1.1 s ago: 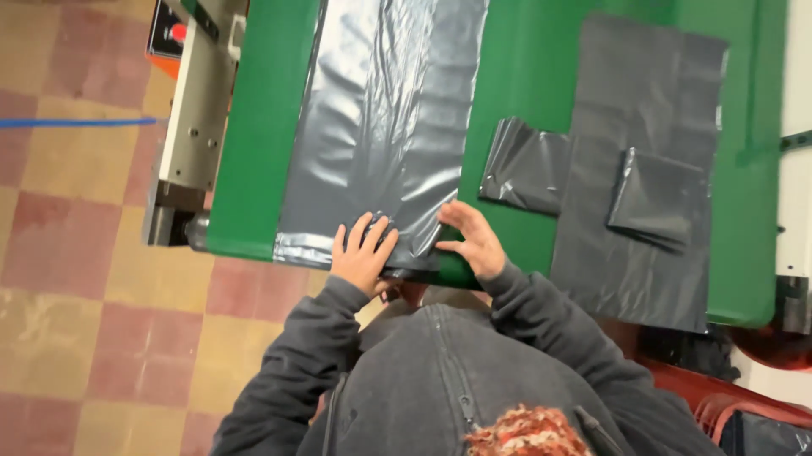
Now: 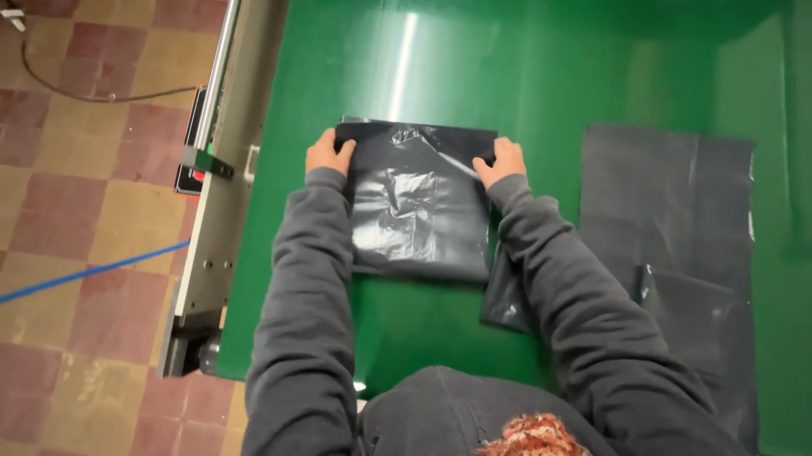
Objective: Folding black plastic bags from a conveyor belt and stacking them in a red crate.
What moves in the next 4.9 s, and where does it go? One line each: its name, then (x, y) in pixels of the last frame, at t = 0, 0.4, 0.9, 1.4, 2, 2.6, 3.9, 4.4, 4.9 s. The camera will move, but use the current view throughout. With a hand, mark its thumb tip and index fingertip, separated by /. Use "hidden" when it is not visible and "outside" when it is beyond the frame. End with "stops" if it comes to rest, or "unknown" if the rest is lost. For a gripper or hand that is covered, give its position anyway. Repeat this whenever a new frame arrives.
glossy black plastic bag: (419, 200) (427, 182) (438, 173) (478, 211) (488, 215) (490, 282) (590, 262) (579, 257) (579, 257)
small folded black bag: (688, 323) (688, 323) (688, 323) (688, 323) (688, 323) (688, 323) (688, 323) (688, 323) (744, 290)
left hand: (352, 138)/(338, 138) (317, 156)/(291, 144) (277, 178)/(236, 149) (451, 203)/(450, 178) (469, 222)/(476, 182) (442, 312)/(442, 306) (562, 243)/(548, 240) (561, 248)/(548, 230) (639, 232)/(646, 221)
right hand: (474, 158)/(484, 146) (484, 133)/(497, 111) (492, 123)/(496, 114) (523, 243)/(518, 231) (455, 207)/(484, 170) (448, 336)/(441, 310) (621, 259)/(643, 258) (629, 282)/(657, 277) (644, 303)/(656, 298)

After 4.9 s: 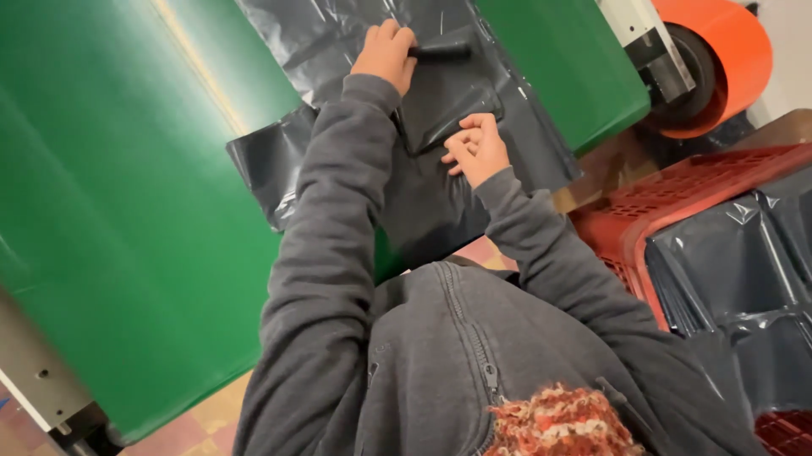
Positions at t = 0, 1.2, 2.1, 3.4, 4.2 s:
small folded black bag: (447, 91) (229, 201) hidden hidden hidden
stack of folded black bags: hidden (258, 182) (251, 226) (174, 289) (174, 289)
large matte black plastic bag: (425, 177) (425, 177) (442, 151) (340, 118) (311, 109)
left hand: (414, 62)/(411, 45) (237, 181)/(229, 191) (269, 235)/(219, 221) (247, 129)/(242, 124) (246, 121)/(298, 99)
right hand: (452, 142)/(464, 128) (298, 166)/(313, 159) (579, 202)/(620, 195) (386, 8)/(391, 5) (352, 18)/outside

